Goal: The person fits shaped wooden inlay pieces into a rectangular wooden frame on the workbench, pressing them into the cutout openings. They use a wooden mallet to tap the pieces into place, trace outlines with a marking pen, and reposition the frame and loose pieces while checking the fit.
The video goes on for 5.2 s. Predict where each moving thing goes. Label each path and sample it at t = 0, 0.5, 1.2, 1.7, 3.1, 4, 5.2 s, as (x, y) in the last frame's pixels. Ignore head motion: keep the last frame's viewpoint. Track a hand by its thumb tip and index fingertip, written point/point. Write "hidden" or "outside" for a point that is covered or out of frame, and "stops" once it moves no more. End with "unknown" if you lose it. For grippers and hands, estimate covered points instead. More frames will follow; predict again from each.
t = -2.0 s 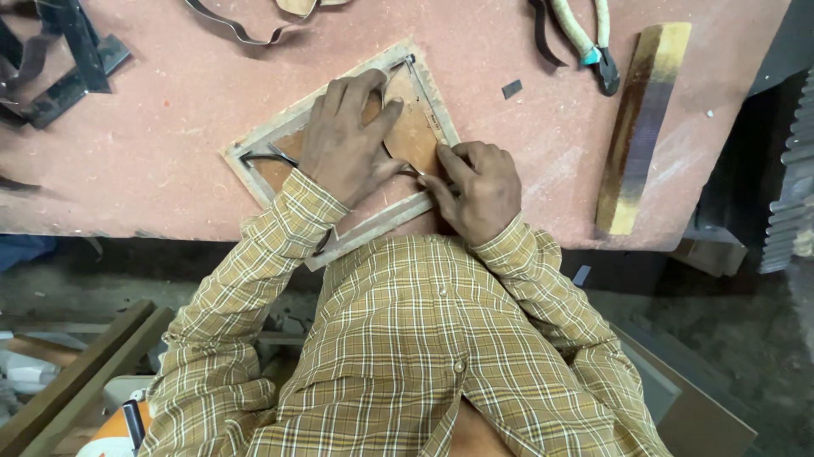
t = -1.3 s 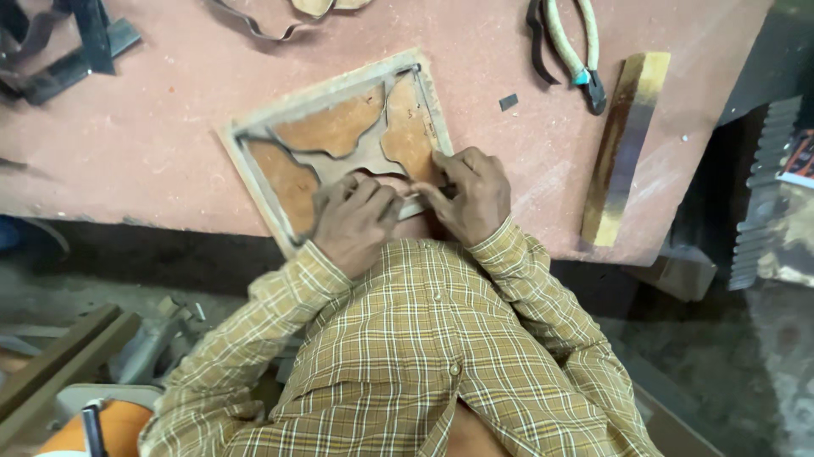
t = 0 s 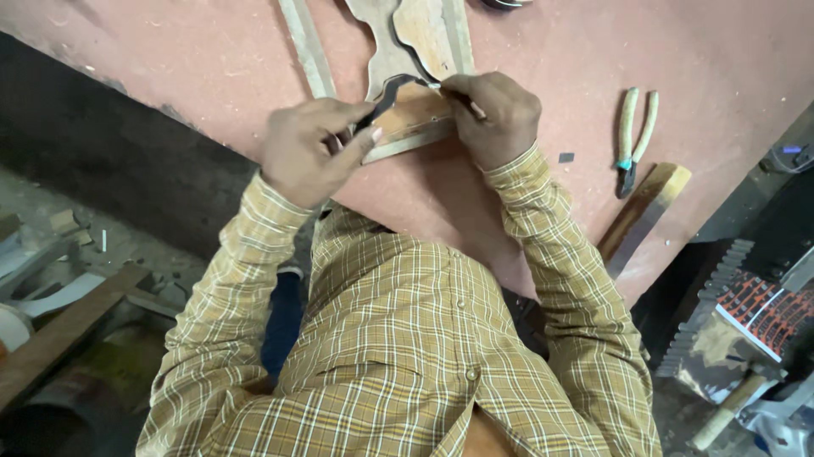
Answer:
rectangular wooden frame: (379, 44) (379, 44) (379, 44) (377, 50) (370, 48) (362, 60) (349, 39)
long wooden block mallet: (640, 218) (640, 218) (640, 218) (666, 195) (541, 83) (417, 101) (575, 115)
left hand: (376, 133)/(371, 105) (370, 120)/(372, 108) (363, 118)/(370, 106) (367, 109)/(366, 103) (374, 101)/(378, 93) (319, 172)/(335, 141) (317, 123)/(329, 91)
right hand: (454, 92)/(452, 79) (464, 101)/(468, 95) (509, 135)/(547, 103) (690, 200)/(678, 174) (530, 74)/(484, 58) (365, 110)/(376, 92) (541, 77)/(542, 59)

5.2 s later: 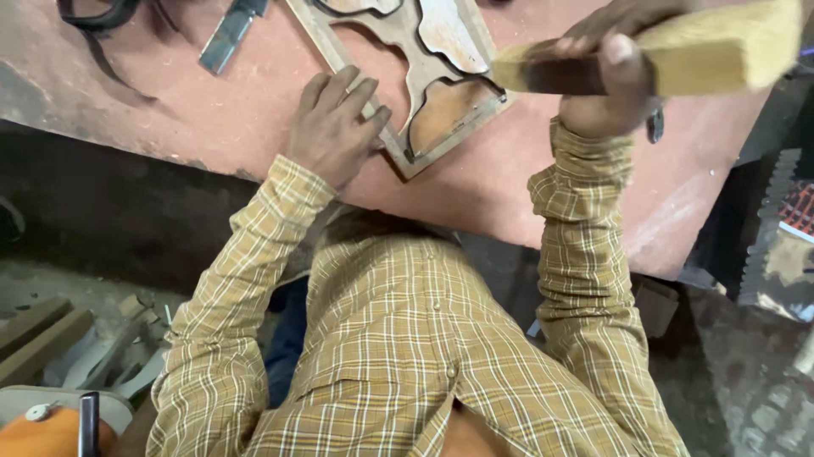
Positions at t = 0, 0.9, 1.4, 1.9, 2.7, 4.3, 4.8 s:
rectangular wooden frame: (401, 53) (451, 115) (471, 121) (474, 98) (461, 106) (464, 112) (466, 112)
long wooden block mallet: (642, 61) (665, 52) (650, 88) (638, 118) stops
short curved metal strip: (439, 81) (497, 107) (514, 121) (508, 113) stops
shaped wooden inlay piece: hidden outside outside (533, 65) (498, 149) (496, 148) (486, 147)
left hand: (376, 140)/(385, 106) (501, 169)/(503, 152) (458, 197)/(455, 172) (438, 175)/(424, 128) (433, 158)/(442, 130) (441, 171)/(444, 133) (443, 175)/(442, 130)
right hand: (597, 37)/(593, 20) (622, 33)/outside outside unknown

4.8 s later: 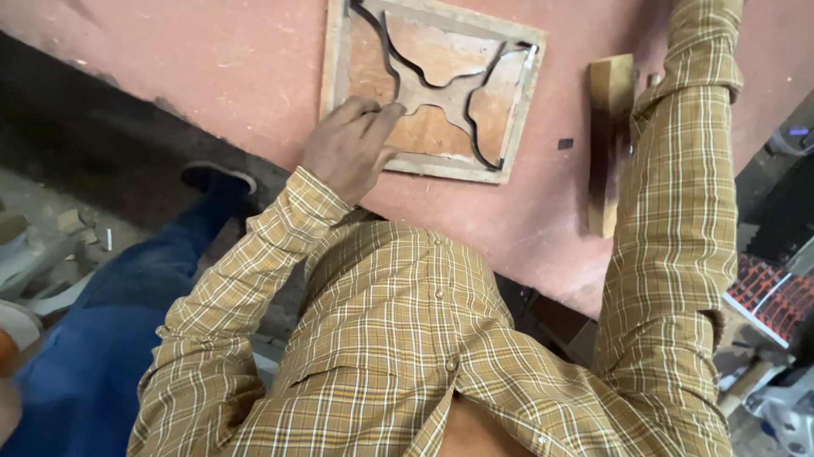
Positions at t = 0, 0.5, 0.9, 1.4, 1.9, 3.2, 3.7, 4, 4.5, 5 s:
long wooden block mallet: (608, 142) (608, 142) (608, 142) (608, 142) (608, 142) (549, 206) (607, 240) (601, 247) (599, 253) (582, 193)
long curved metal strip: hidden (620, 38) (457, 131) (425, 109) stops
shaped wooden inlay piece: (426, 133) (424, 135) (304, 19) (260, 21) (260, 21) (427, 138) (427, 137) (428, 139) (435, 142) (436, 143)
left hand: (394, 157)/(398, 105) (396, 153)/(396, 112) (290, 68)/(257, 21) (378, 127)/(377, 115) (295, 39)/outside (403, 148)/(409, 104) (406, 153)/(408, 105) (402, 158)/(406, 111) stops

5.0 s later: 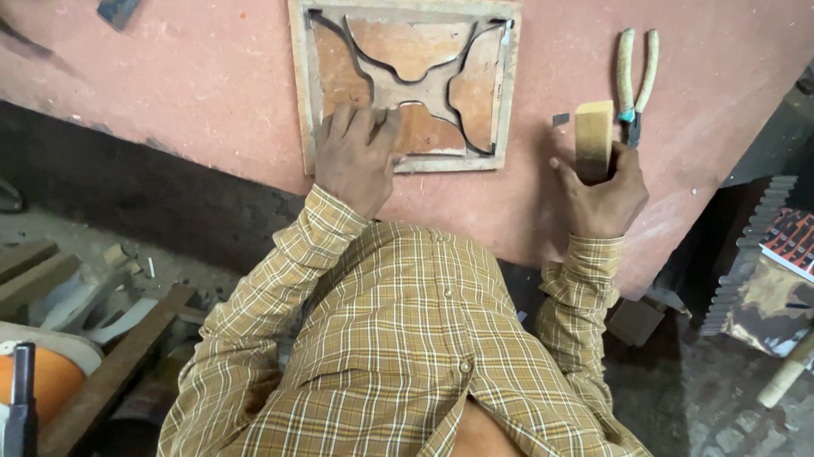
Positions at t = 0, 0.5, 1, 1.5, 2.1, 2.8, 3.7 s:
long wooden block mallet: (593, 159) (613, 175) (496, 151) (519, 148) (523, 181) (578, 205) (640, 219)
shaped wooden inlay piece: (420, 132) (421, 133) (389, 144) stops
left hand: (396, 156)/(395, 110) (399, 153)/(396, 110) (375, 168)/(358, 114) (357, 178)/(347, 137) (357, 177)/(349, 142) (360, 174)/(344, 143) (363, 180)/(346, 146)
right hand: (554, 158)/(603, 147) (578, 172)/(589, 160) (446, 148)/(467, 122) (457, 150)/(471, 140) (479, 187)/(489, 174) (541, 198)/(545, 184) (610, 197)/(626, 191)

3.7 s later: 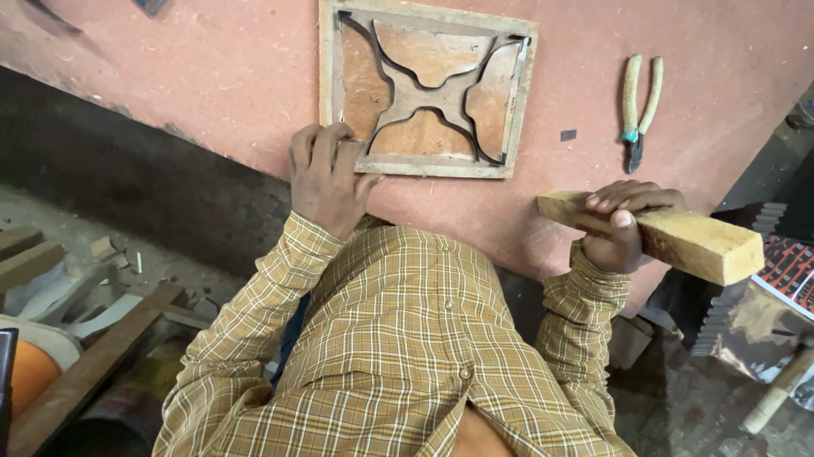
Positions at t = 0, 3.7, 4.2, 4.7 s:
long wooden block mallet: (649, 231) (646, 216) (645, 211) (641, 223)
right hand: (620, 208)/(635, 204) (622, 188)/(634, 186) (623, 186)/(634, 182) (617, 198)/(629, 193)

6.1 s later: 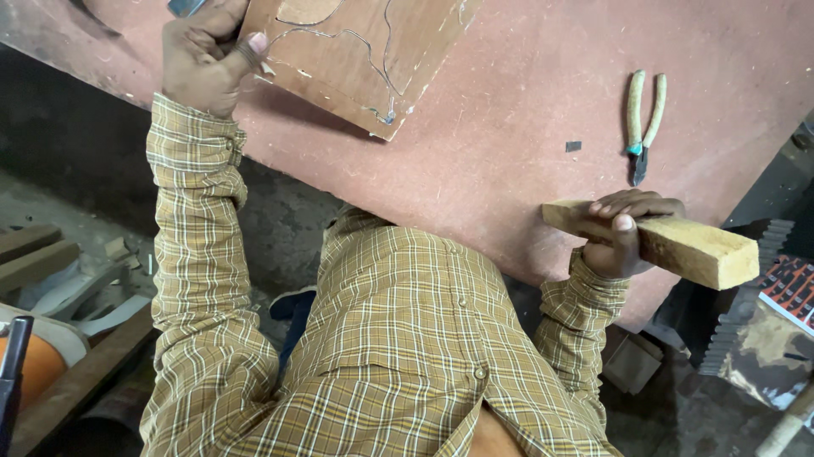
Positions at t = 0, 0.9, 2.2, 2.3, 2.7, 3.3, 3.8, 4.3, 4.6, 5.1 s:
rectangular wooden frame: (362, 44) (364, 38) (359, 47) (362, 47) (475, 62) (490, 82) (485, 86) (477, 122) stops
long wooden block mallet: (649, 239) (650, 234) (647, 231) (648, 231) (645, 235) (654, 245) (656, 227) (656, 224) (661, 227) (663, 230)
short curved metal strip: hidden hidden hidden hidden hidden (518, 50) (511, 57) (483, 100) stops
long curved metal strip: hidden hidden hidden hidden hidden (493, 93) (491, 100) (486, 136) stops
shaped wooden inlay piece: hidden hidden hidden hidden hidden (517, 100) (514, 110) (508, 142) stops
left hand: (264, 39)/outside (265, 46)/outside (271, 63)/(257, 14) (279, 63)/(265, 15) (494, 148)/(483, 115) (432, 169)/(429, 114) (424, 181)/(422, 117) (418, 222)/(428, 167) (420, 224)/(433, 167) (428, 213)/(468, 191)

